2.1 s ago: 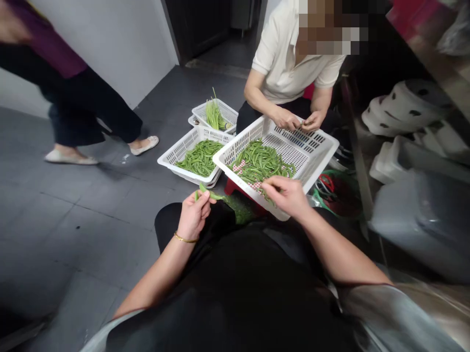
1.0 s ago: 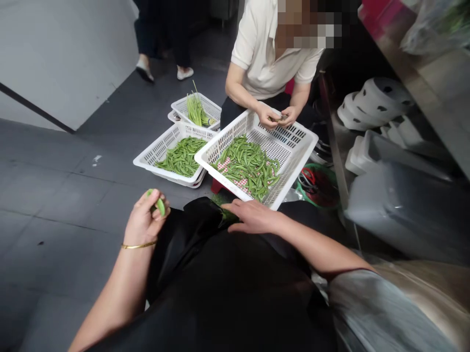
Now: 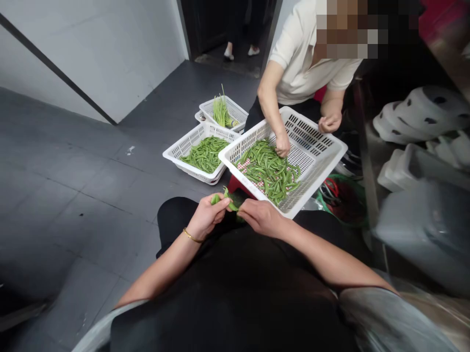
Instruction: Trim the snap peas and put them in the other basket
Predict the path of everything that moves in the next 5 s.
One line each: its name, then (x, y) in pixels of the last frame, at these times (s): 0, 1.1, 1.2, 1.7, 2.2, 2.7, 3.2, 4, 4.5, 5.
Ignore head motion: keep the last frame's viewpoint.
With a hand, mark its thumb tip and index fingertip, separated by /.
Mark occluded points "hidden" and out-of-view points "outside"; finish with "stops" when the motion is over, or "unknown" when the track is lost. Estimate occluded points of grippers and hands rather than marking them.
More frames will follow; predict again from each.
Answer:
handful of green snap peas: (216, 199) (230, 226) (231, 233) (206, 200) (216, 199) (222, 195) (220, 197) (225, 214) (222, 198) (205, 194)
green snap pea pod: (231, 202) (234, 225) (237, 231) hidden hidden hidden hidden hidden hidden hidden
green snap pea pod: hidden hidden hidden hidden hidden (241, 201) (236, 204) (241, 212) (235, 201) hidden
left hand: (230, 198)/(228, 205) (239, 229)/(234, 234) (236, 230)/(234, 235) (217, 194)/(217, 191) (230, 196)/(230, 204) (239, 197)/(237, 196) (236, 198)/(231, 201) (240, 219)/(240, 219) (231, 191)/(229, 199) (210, 187)/(211, 192)
right hand: (239, 212)/(242, 215) (237, 219)/(245, 227) (236, 218)/(243, 228) (262, 182)/(271, 185) unknown

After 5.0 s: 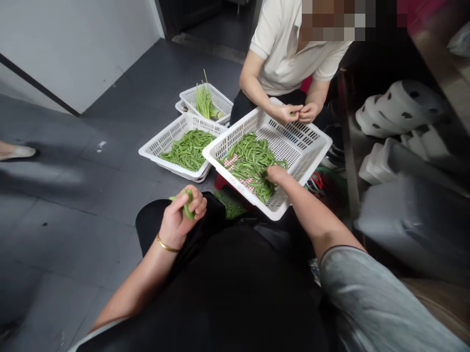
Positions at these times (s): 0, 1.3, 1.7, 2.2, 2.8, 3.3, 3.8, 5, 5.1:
handful of green snap peas: (187, 204) (205, 215) (204, 212) (205, 220) (220, 225) (182, 202) (186, 204) (213, 186) (207, 192)
green snap pea pod: hidden (219, 218) (219, 212) (219, 220) (224, 222) (203, 207) hidden hidden hidden
left hand: (191, 195)/(194, 200) (223, 221)/(223, 220) (224, 213)/(222, 214) (224, 226)/(227, 226) (226, 222)/(228, 219) (195, 197)/(195, 195) (203, 203)/(202, 202) (234, 183)/(230, 185) (228, 189)/(225, 190)
right hand: (256, 171)/(265, 174) (241, 206)/(244, 210) (231, 216)/(231, 223) (230, 218)/(233, 219) (228, 215)/(238, 227) (237, 217)/(236, 227) (250, 178)/(262, 184) (235, 200)/(239, 205) (232, 207)/(234, 209)

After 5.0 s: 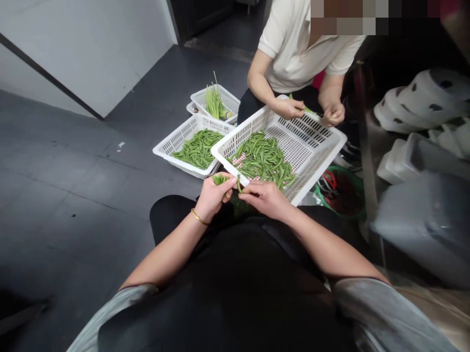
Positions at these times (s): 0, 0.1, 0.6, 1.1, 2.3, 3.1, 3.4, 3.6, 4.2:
handful of green snap peas: (219, 181) (213, 187) (200, 202) (205, 198) (193, 201) (204, 204) (204, 204) (213, 202) (208, 210)
green snap pea pod: (239, 184) (234, 187) (221, 206) (228, 200) hidden hidden hidden hidden hidden
green snap pea pod: hidden hidden hidden hidden hidden hidden (262, 178) (230, 199) (225, 225)
left hand: (238, 178)/(236, 181) (233, 184)/(230, 186) (214, 191)/(216, 200) (223, 197)/(220, 202) (204, 190)/(200, 195) (221, 201)/(215, 207) (222, 199)/(224, 199) (230, 201)/(231, 198) (226, 216)/(226, 214)
right hand: (240, 195)/(244, 200) (237, 201)/(239, 205) (231, 214)/(234, 224) (238, 210)/(240, 215) (246, 224)/(247, 219) (259, 183)/(261, 180) (259, 174)/(256, 173) (236, 211)/(237, 204) (231, 203)/(233, 204)

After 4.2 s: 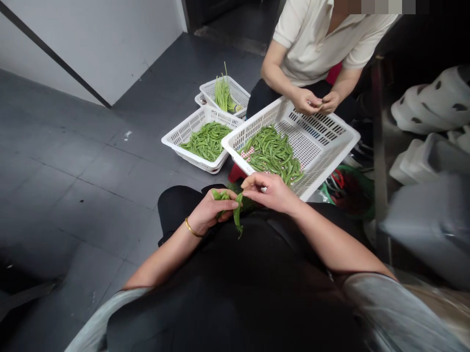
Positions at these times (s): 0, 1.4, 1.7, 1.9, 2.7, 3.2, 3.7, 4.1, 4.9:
handful of green snap peas: (221, 198) (216, 188) (195, 184) (205, 188) (224, 207) (203, 193) (228, 218) (230, 203) hidden
green snap pea pod: (238, 213) (230, 197) hidden hidden hidden hidden hidden hidden hidden
green snap pea pod: hidden hidden hidden hidden (237, 221) (221, 193) (233, 212) hidden hidden
left hand: (240, 204)/(238, 203) (232, 185)/(227, 186) (202, 172)/(197, 177) (219, 185)/(218, 182) (241, 211)/(240, 211) (219, 185)/(216, 185) (232, 212)/(232, 214) (242, 207)/(239, 209) unknown
right hand: (244, 192)/(246, 193) (245, 195)/(244, 199) (272, 186)/(271, 182) (281, 180)/(279, 180) (250, 200)/(247, 197) (263, 206)/(265, 205) (239, 210)/(246, 215) (243, 202)/(247, 209) (283, 178)/(282, 178)

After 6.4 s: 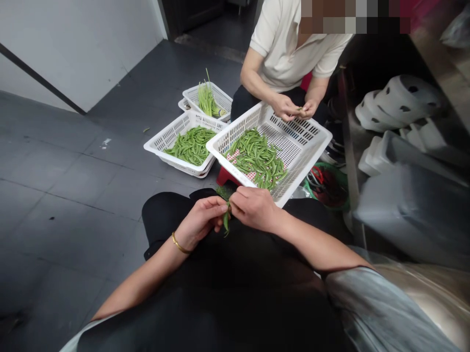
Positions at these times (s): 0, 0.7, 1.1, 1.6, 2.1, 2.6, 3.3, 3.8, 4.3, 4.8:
small bunch of green snap peas: (226, 218) (222, 200) (224, 203) (204, 199) hidden hidden (207, 208) (189, 198) (187, 193) (186, 188)
green snap pea pod: hidden hidden hidden hidden hidden hidden (225, 207) (207, 190) (221, 209) (186, 188)
left hand: (230, 207)/(227, 212) (220, 204)/(216, 205) (214, 198)/(214, 204) (205, 196)/(203, 198) (201, 187)/(197, 193) (218, 193)/(214, 202) (230, 212)/(227, 214) (213, 193)/(210, 193) (224, 217)/(223, 212) (189, 175)/(191, 182)
right hand: (231, 201)/(234, 206) (226, 201)/(231, 208) (234, 204)/(235, 209) (235, 214)/(236, 217) (258, 185)/(262, 183) (256, 181)/(260, 181) (233, 191)/(237, 197) (250, 188)/(251, 190) (224, 209)/(232, 214) (245, 195)/(244, 188)

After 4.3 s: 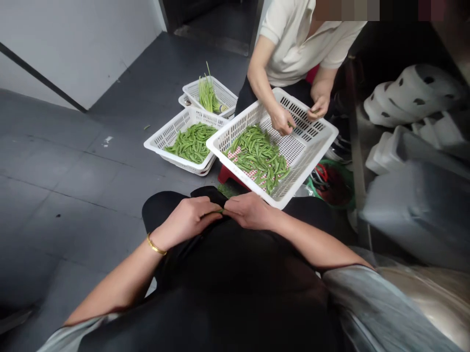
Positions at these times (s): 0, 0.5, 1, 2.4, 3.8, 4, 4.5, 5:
small bunch of green snap peas: (186, 193) (184, 188) (207, 187) (216, 212) (209, 186) (209, 194) (213, 206) (180, 193)
green snap pea pod: (221, 210) (185, 188) hidden hidden hidden hidden hidden hidden
green snap pea pod: hidden hidden hidden (214, 229) (230, 190) (224, 203) (220, 218) (189, 197)
left hand: (223, 218)/(223, 214) (187, 175)/(190, 182) (223, 189)/(222, 191) (229, 214)/(225, 220) (228, 187)/(229, 186) (226, 195)/(225, 199) (226, 212)/(223, 220) (189, 190)/(192, 191)
right hand: (224, 210)/(232, 214) (246, 194)/(245, 186) (252, 171)/(252, 170) (231, 211)/(231, 212) (238, 189)/(240, 193) (229, 211)/(230, 217) (237, 208)/(235, 203) (240, 218)/(240, 219)

